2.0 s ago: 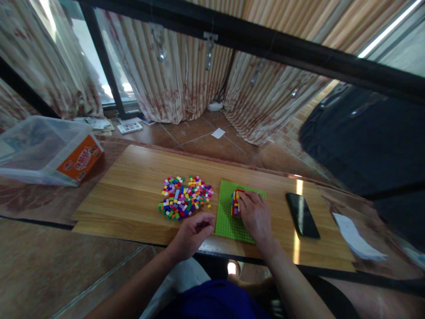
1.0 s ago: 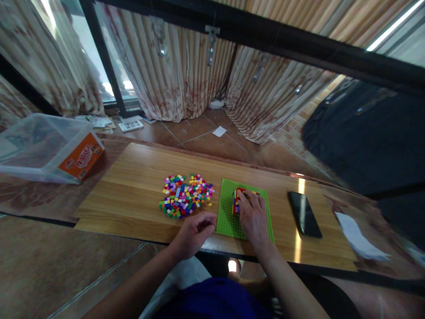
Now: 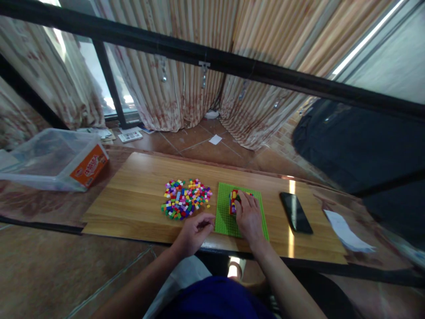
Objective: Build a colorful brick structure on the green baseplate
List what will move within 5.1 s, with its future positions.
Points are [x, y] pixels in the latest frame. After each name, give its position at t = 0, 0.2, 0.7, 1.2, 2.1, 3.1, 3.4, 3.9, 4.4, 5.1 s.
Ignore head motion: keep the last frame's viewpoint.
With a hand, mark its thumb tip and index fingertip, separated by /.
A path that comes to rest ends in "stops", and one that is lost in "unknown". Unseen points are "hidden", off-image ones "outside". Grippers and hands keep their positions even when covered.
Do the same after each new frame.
left hand: [213, 227]/[216, 223] [207, 222]/[212, 222] [208, 223]/[212, 224] [211, 225]/[212, 225] [213, 226]/[215, 228] [213, 227]/[216, 227] [214, 226]/[216, 229] [216, 250]/[219, 253] stops
right hand: [237, 203]/[235, 192] [223, 208]/[219, 206] [209, 206]/[207, 207] [245, 194]/[241, 195] [238, 191]/[234, 195] [238, 191]/[235, 191] [238, 190]/[235, 191] [208, 210]/[203, 212] [193, 211]/[189, 209] [198, 211]/[195, 211]

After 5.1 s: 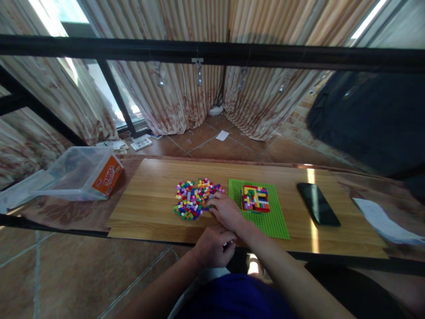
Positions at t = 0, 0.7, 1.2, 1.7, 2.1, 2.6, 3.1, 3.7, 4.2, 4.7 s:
small dark green brick: [207, 207] [244, 204] [258, 193] [251, 193] hidden hidden hidden hidden hidden hidden
left hand: [232, 246]/[236, 248] [232, 243]/[236, 244] [232, 242]/[236, 243] [232, 242]/[236, 243] [232, 241]/[236, 243] [232, 241]/[236, 243] [232, 241]/[235, 244] [233, 241]/[236, 243] [233, 242]/[236, 244] [194, 226]/[197, 219]
right hand: [210, 210]/[208, 209] [245, 207]/[243, 206] [260, 195]/[257, 190] [253, 193]/[250, 191] [251, 189]/[247, 188] [250, 189]/[247, 188] [251, 189]/[248, 189] [252, 188]/[249, 186] [250, 189]/[247, 188] [249, 191]/[246, 189]

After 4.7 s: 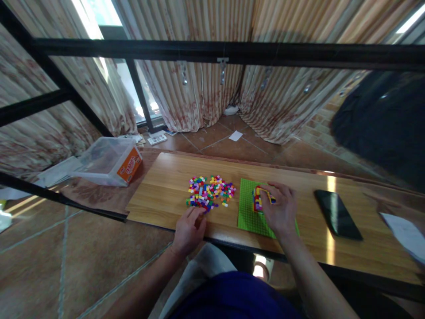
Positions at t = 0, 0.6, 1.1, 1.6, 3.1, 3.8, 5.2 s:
small dark brick: hidden hidden [214, 203] [264, 206] [268, 190] hidden hidden
left hand: [204, 219]/[207, 212] [209, 219]/[195, 192] [212, 206]/[205, 186] [226, 201]/[214, 182] [224, 199]/[215, 183] [224, 198]/[215, 183] [206, 209]/[201, 193]
right hand: [262, 191]/[259, 188] [210, 206]/[210, 204] [215, 204]/[214, 204] [268, 209]/[264, 203] [268, 190]/[266, 185] [262, 188]/[262, 185] [235, 200]/[228, 197]

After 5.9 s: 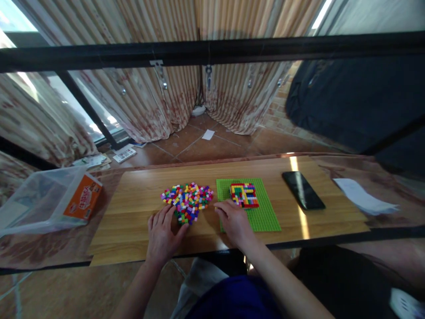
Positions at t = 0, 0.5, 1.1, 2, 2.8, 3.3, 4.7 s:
small toy brick: [214, 206] [241, 193] [240, 192] hidden hidden hidden hidden
right hand: [218, 208]/[213, 208] [243, 195]/[240, 193] [242, 193]/[238, 195] [241, 192]/[236, 193] [243, 192]/[245, 184] [242, 192]/[245, 183] [201, 214]/[199, 213]

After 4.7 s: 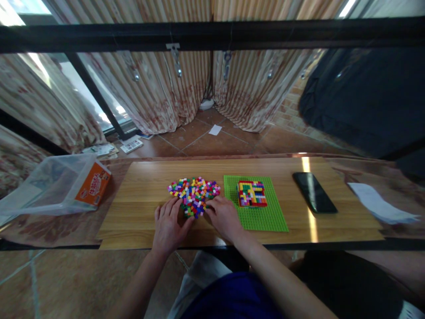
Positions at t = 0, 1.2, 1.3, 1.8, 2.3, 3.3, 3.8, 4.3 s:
small pale brick: hidden hidden hidden [198, 211] [250, 195] [246, 190] stops
left hand: [192, 217]/[183, 200] [187, 222]/[189, 214] stops
right hand: [207, 209]/[205, 208] [194, 218]/[186, 213] [193, 218]/[185, 213] [201, 214]/[196, 212] [253, 199]/[251, 195] [248, 191]/[244, 189] stops

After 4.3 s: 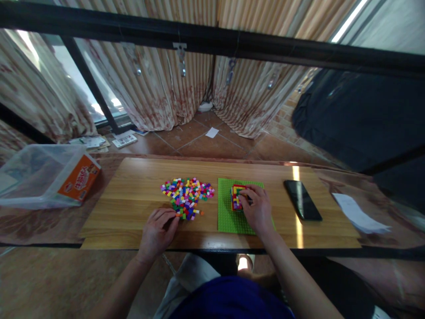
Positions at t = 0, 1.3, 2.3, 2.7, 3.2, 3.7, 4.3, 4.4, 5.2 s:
small yellow brick: hidden [181, 197] [242, 196] [240, 194] [241, 194] hidden hidden hidden hidden
right hand: [241, 196]/[238, 195] [180, 200]/[180, 201] [244, 197]/[241, 195] [242, 195]/[239, 194] [244, 194]/[242, 191] [241, 195]/[240, 188] [208, 196]/[203, 198] stops

